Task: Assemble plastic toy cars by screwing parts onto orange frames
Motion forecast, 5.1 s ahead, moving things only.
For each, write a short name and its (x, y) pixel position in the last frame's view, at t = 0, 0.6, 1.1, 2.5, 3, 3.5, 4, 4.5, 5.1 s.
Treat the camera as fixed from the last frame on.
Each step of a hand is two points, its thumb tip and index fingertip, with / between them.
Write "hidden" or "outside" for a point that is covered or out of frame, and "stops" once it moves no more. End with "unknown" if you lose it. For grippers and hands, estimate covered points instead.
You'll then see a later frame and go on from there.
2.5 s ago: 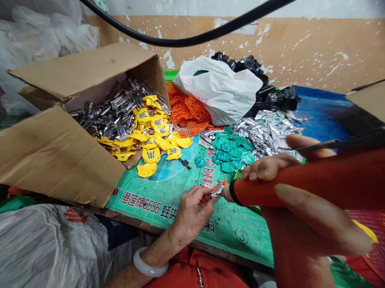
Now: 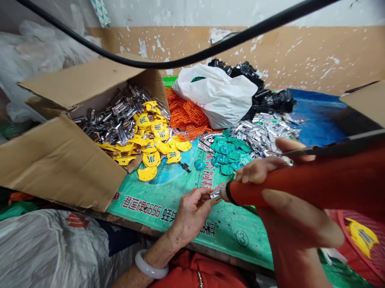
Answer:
orange electric screwdriver: hidden (343, 166) (348, 166) hidden hidden hidden hidden (354, 143) (356, 83)
orange toy car frame: (215, 194) (217, 195) (218, 202) (218, 209) (219, 211) (218, 214) (218, 212) (222, 209) (222, 212)
left hand: (214, 199)/(216, 194) (209, 200)/(209, 195) (211, 198)/(208, 197) (215, 204)/(216, 204) (214, 203)/(217, 206) (215, 207)/(217, 212) (218, 205)/(218, 198) (210, 202)/(213, 197) (211, 208)/(217, 204)

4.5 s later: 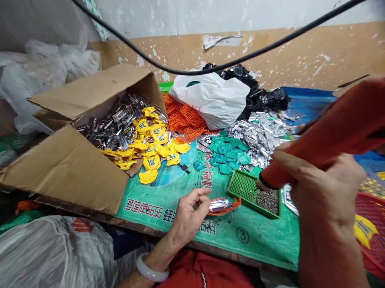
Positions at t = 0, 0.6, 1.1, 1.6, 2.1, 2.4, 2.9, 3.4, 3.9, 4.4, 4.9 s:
orange electric screwdriver: (328, 136) (300, 122) stops
orange toy car frame: (221, 206) (221, 209) (212, 199) (198, 198) (188, 203) (186, 208) (193, 206) (193, 201) (188, 209) (191, 200) (176, 219)
left hand: (209, 201)/(212, 196) (210, 206)/(216, 202) (209, 211)/(214, 210) (188, 198)/(172, 175) (195, 205)/(178, 180) (194, 206)/(179, 182) (194, 205)/(188, 182) (180, 196)/(191, 179) (166, 200)/(194, 184) (173, 188)/(191, 178) (155, 191)/(179, 193)
right hand: (274, 153)/(285, 142) (226, 210)/(225, 210) (224, 213)/(219, 214) (211, 208)/(208, 207) (199, 214)/(195, 215) (198, 215)/(195, 210) (200, 219)/(196, 214) (196, 236)/(186, 223) (193, 247)/(178, 235) (191, 235)/(181, 227) (213, 196)/(211, 187)

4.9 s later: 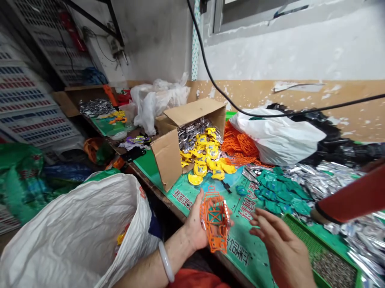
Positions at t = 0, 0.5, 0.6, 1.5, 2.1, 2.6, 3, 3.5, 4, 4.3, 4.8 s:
orange toy car frame: (215, 219) (202, 223) (202, 225) (205, 206) (221, 204) (234, 203) (231, 207) (230, 207) (242, 218) (228, 244) (224, 251)
yellow toy car hood: (218, 174) (218, 174) (218, 174) (221, 173) (228, 194) (256, 220) (261, 225) (258, 224) (246, 219) (242, 221) (241, 227)
left hand: (205, 188)/(224, 200) (201, 193)/(220, 205) (203, 193)/(218, 207) (206, 184)/(207, 190) (225, 204)/(230, 208) (233, 217)/(248, 209) (247, 233)/(260, 223) (244, 231)/(256, 223) (240, 228)/(245, 241) (239, 222)/(240, 235) (238, 219)/(238, 231)
right hand: (258, 217)/(254, 211) (230, 193)/(230, 193) (225, 180)/(227, 180) (225, 164)/(224, 163) (228, 194)/(232, 185) (250, 235)/(265, 205) (250, 244)/(269, 212) (245, 242)/(262, 212) (248, 227)/(251, 203) (245, 221)/(239, 209) (241, 223)/(236, 219)

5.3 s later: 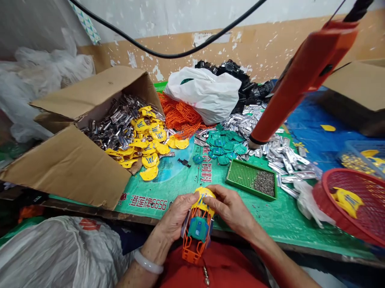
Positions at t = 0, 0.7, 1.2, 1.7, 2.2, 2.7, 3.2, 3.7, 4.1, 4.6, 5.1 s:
orange electric screwdriver: (299, 82) (299, 82) (324, 65) (289, 109) (279, 118) (278, 118) (298, 110) (328, 109) (333, 105) (330, 108) (309, 119)
orange toy car frame: (197, 232) (204, 223) (215, 220) (216, 216) stops
yellow toy car hood: (203, 199) (206, 195) (220, 194) (220, 192) stops
left hand: (201, 196)/(205, 202) (214, 201)/(215, 203) (223, 194)/(225, 198) (224, 191)/(225, 196) (222, 190)/(224, 194) (222, 189)/(224, 194) (223, 188)/(225, 193) (224, 191)/(227, 196) stops
right hand: (204, 199)/(200, 196) (212, 195)/(208, 187) (289, 101)/(302, 79) (251, 127)/(259, 128) (248, 132)/(254, 129) (247, 134)/(254, 128) (255, 132)/(266, 123) (271, 142)/(280, 132) (281, 137)/(295, 121) (283, 133)/(290, 123) (268, 137)/(281, 125)

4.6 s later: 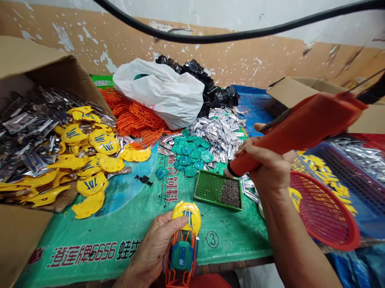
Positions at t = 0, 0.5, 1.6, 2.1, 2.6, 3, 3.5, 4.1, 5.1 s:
orange electric screwdriver: (298, 132) (273, 140) (268, 140) (266, 140) (265, 140) (302, 137) (261, 183) (253, 187) (264, 193)
left hand: (190, 216)/(193, 221) (191, 217)/(195, 219) (193, 215)/(197, 216) (193, 215)/(196, 219) (193, 215)/(195, 219) (195, 213)/(198, 215) stops
right hand: (246, 146)/(251, 135) (232, 149)/(242, 136) (228, 150)/(237, 146) (228, 151)/(238, 147) (227, 151)/(236, 146) (249, 153)/(264, 132) (233, 194)/(241, 149) (210, 203)/(226, 159) (212, 216)/(219, 173)

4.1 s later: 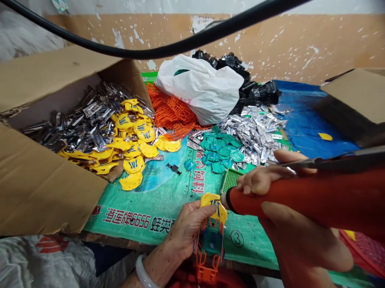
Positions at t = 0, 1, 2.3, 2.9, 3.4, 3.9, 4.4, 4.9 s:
orange electric screwdriver: (310, 192) (331, 201) (327, 146) (324, 146) (323, 146) (319, 146) stops
right hand: (261, 197)/(283, 156) (264, 209)/(274, 169) (266, 151)/(276, 151) (266, 150)/(278, 145) (264, 151)/(278, 143) (263, 151)/(273, 148) (264, 149)/(282, 142) (263, 148)/(278, 147)

